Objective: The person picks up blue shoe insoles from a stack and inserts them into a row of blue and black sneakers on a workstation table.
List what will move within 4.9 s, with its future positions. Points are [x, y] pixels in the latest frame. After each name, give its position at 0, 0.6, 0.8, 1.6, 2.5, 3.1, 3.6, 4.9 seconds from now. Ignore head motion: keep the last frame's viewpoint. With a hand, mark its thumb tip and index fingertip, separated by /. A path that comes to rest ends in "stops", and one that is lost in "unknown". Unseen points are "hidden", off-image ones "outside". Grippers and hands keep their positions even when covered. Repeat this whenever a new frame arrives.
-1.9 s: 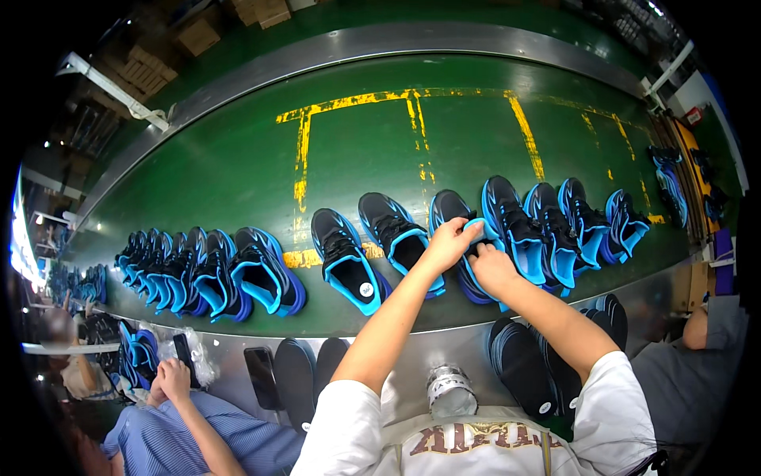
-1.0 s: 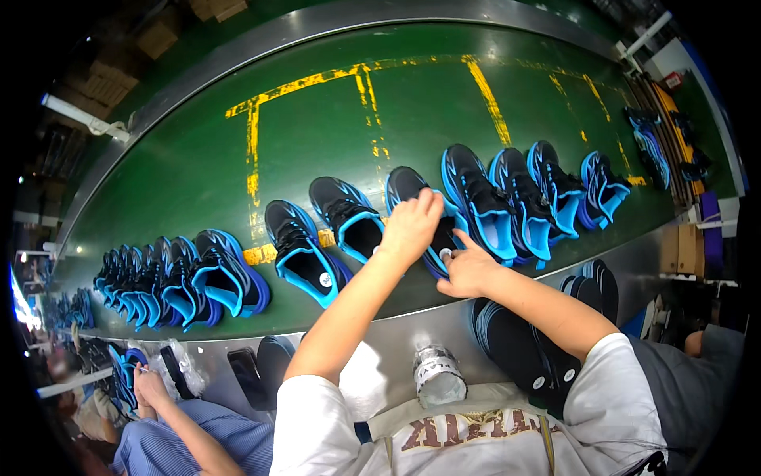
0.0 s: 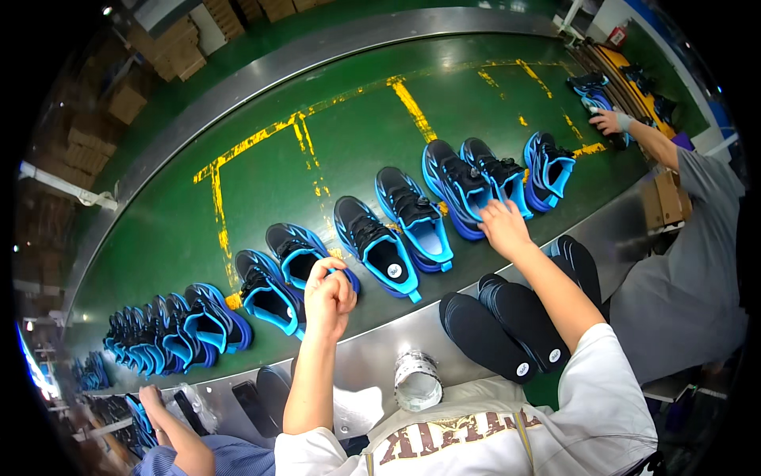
black insole with blue underside: [530, 321] [535, 316] [556, 263] [435, 228] [435, 227] [439, 231] [443, 232] [431, 230]
left hand: [340, 284]/[340, 265] [419, 211]/[413, 194] [423, 197]/[410, 191] [413, 195]/[406, 211] [423, 198]/[417, 214] [422, 200]/[416, 212] [429, 216]/[420, 202] [410, 220]/[407, 206]
right hand: [481, 227]/[481, 214] [542, 357]/[555, 325] [576, 298]/[581, 276] [452, 241]/[452, 240] [445, 240]/[444, 238] [451, 248]/[449, 243] [454, 263]/[461, 253] [436, 277]/[435, 245]

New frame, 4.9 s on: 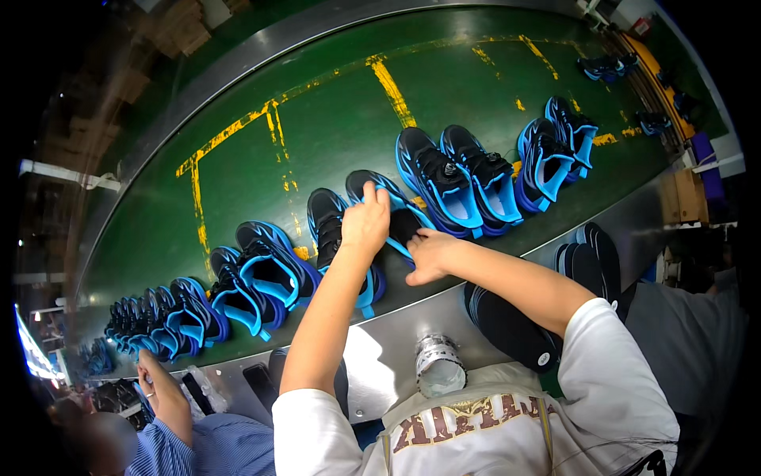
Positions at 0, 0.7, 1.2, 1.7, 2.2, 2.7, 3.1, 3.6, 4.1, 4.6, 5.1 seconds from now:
black and blue sneaker: [391, 215] [402, 230] [403, 229] [403, 227] [399, 235] [397, 234] [400, 228] [400, 230] [398, 232] [396, 233] [403, 237]
black and blue sneaker: [436, 182] [436, 182] [436, 182] [436, 182] [436, 182] [436, 182] [436, 182] [437, 181] [490, 170] stops
black and blue sneaker: [480, 178] [480, 178] [480, 178] [480, 178] [480, 178] [480, 178] [480, 178] [477, 169] [514, 165] stops
black insole with blue underside: [405, 227] [423, 245] [423, 245] [423, 245] [436, 257] [438, 257] [416, 244] stops
left hand: [384, 216]/[380, 200] [398, 234]/[392, 219] [399, 235]/[390, 221] [408, 239]/[406, 230] [416, 261]/[418, 257] [418, 260]/[418, 253] [411, 264]/[414, 234] [384, 218]/[375, 216] [377, 222]/[371, 221] [374, 215]/[363, 218] [386, 246]/[385, 255]
right hand: [407, 280]/[413, 241] [453, 289]/[450, 274] [452, 286]/[448, 273] [453, 280]/[452, 263] [459, 291]/[459, 275] [460, 289]/[462, 275] [455, 285]/[456, 274] [469, 233]/[471, 216] [541, 275]/[538, 251] [554, 334]/[562, 306] [558, 333]/[570, 302]

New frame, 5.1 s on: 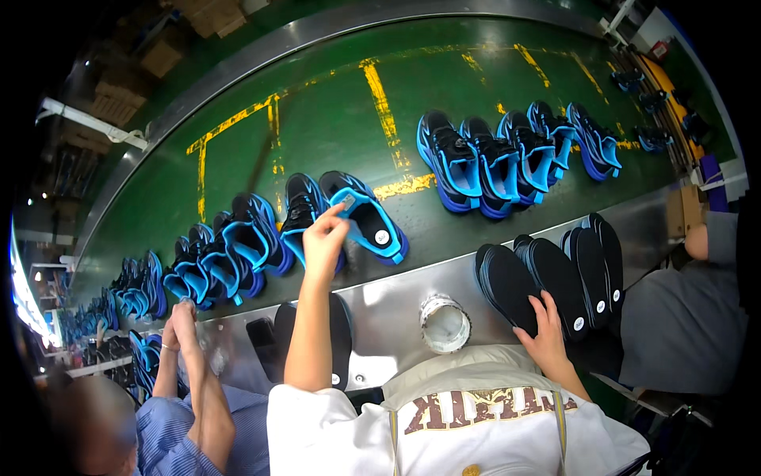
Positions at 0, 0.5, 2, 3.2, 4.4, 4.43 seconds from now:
black and blue sneaker: [449, 161] [450, 156] [443, 184] stops
black insole with blue underside: [514, 289] [538, 207] [454, 192] [452, 190] [464, 189] [464, 189]
left hand: [344, 222]/[343, 230] [453, 173]/[447, 153] [437, 158]/[436, 171] [426, 160]/[418, 161] [431, 179]/[423, 173] [431, 179]/[422, 173]
right hand: [518, 332]/[532, 299] [544, 238]/[550, 211] [460, 207]/[461, 205] [459, 224]/[466, 216] [550, 189]/[553, 173] [555, 185]/[558, 170]

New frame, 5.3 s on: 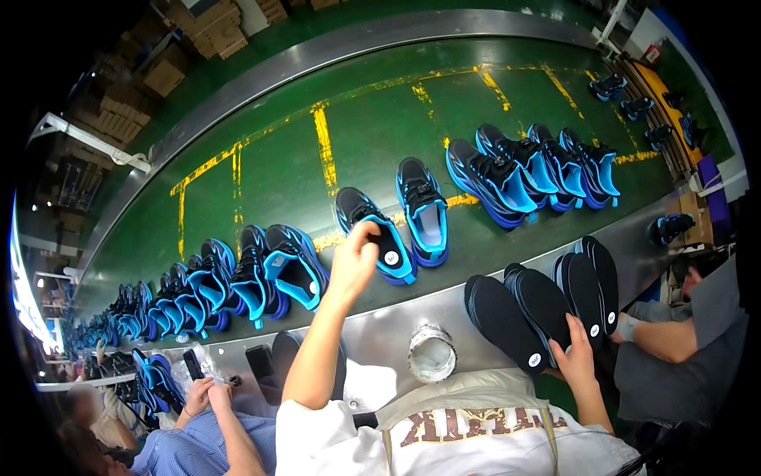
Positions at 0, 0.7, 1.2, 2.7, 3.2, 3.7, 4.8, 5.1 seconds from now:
black and blue sneaker: [423, 211] [435, 217] [437, 218] [433, 216] [436, 225] [437, 216] stops
black insole with blue underside: [546, 309] [481, 243] [450, 223] [448, 223] [457, 232] stops
black insole with blue underside: [508, 324] [508, 324] [508, 324] [508, 324] [529, 309] [545, 298] [508, 192] [507, 194]
left hand: [371, 245]/[371, 229] [432, 188]/[416, 200] [434, 191]/[426, 195] [439, 210]/[425, 196] [428, 228]/[426, 227] [483, 160]/[467, 182] [491, 170]/[472, 173] [494, 170]/[481, 176]
right hand: [556, 343]/[571, 315] [474, 236]/[477, 239] [468, 245]/[469, 237] [458, 258]/[464, 251] [488, 294]/[479, 268] [545, 348]/[559, 323] [506, 219]/[508, 208] [520, 221]/[518, 217]

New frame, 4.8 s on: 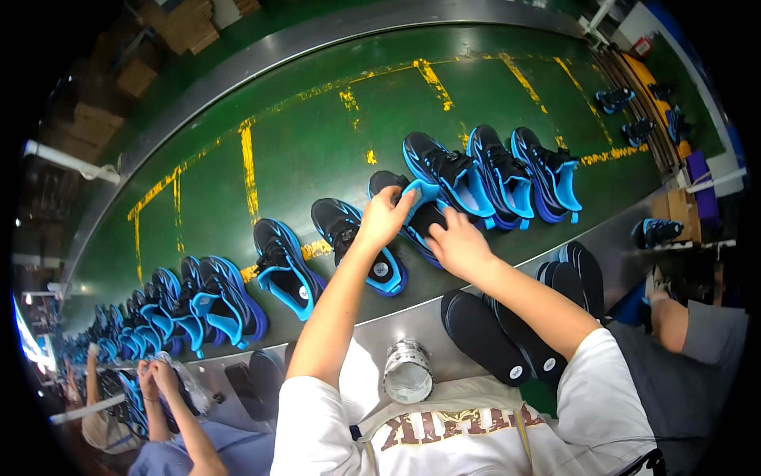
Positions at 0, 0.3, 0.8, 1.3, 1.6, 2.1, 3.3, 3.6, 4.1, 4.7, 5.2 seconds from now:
black and blue sneaker: [449, 176] [449, 176] [449, 176] [449, 176] [449, 176] [449, 176] [449, 176] [449, 176] [456, 185] [467, 197] [471, 197]
black and blue sneaker: [502, 176] [502, 176] [502, 176] [502, 176] [502, 176] [502, 176] [509, 164] stops
black insole with blue underside: [428, 221] [431, 222] [431, 224] [439, 236] [433, 232] [422, 225] [444, 227] stops
black insole with blue underside: [526, 336] [526, 336] [526, 336] [526, 336] [526, 336] [526, 336] [526, 336] [526, 336] [595, 287] [495, 197] [497, 197]
left hand: [413, 192]/[397, 192] [416, 191]/[406, 196] [416, 193]/[409, 201] [427, 194]/[408, 191] [444, 212]/[427, 197] [398, 190]/[379, 185] [393, 182]/[398, 190] [387, 164]/[375, 186] [459, 165]/[439, 167] [468, 180]/[451, 190] [475, 186]/[462, 185]
right hand: [434, 245]/[438, 232] [452, 246]/[451, 241] [441, 238]/[437, 231] [442, 246]/[419, 229] [413, 235]/[401, 222] [434, 258]/[443, 249] [528, 208]/[530, 191] [558, 266]/[558, 249] [592, 328]/[599, 307] [495, 221]/[495, 219] [491, 217]/[495, 210]

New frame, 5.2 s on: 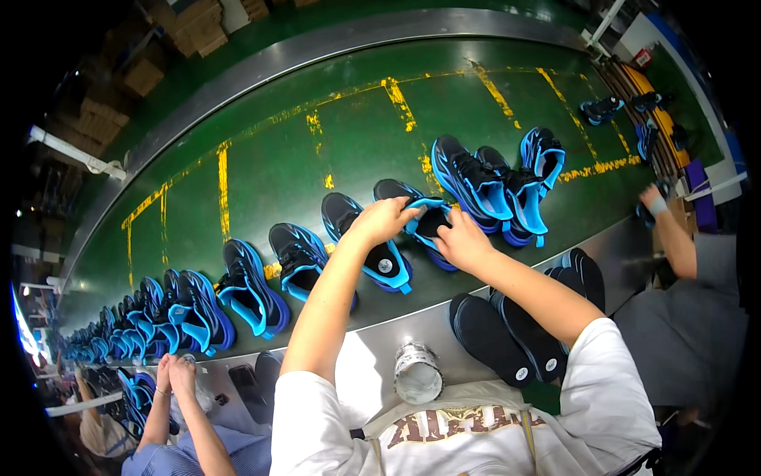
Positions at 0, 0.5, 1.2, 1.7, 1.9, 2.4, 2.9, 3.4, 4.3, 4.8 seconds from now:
black and blue sneaker: [471, 182] [471, 182] [471, 182] [471, 182] [471, 182] [471, 182] [471, 182] [469, 185] [462, 205] [467, 207]
black insole with blue underside: [530, 333] [530, 333] [530, 333] [530, 333] [530, 333] [530, 333] [565, 312] [565, 288] [486, 206] [487, 205]
left hand: [418, 212]/[409, 210] [421, 199]/[405, 215] [413, 198]/[399, 200] [420, 214]/[404, 203] [415, 233]/[413, 229] [393, 214]/[385, 212] [366, 155]/[368, 172] [485, 174]/[464, 156] [462, 174]/[457, 189] [472, 181]/[459, 186]
right hand: [440, 242]/[445, 235] [438, 237]/[437, 235] [443, 245]/[446, 242] [448, 260]/[452, 246] [469, 290]/[467, 276] [460, 285]/[457, 263] [528, 361]/[542, 337] [552, 336]/[568, 301] [480, 222]/[477, 221] [495, 236]/[496, 232]

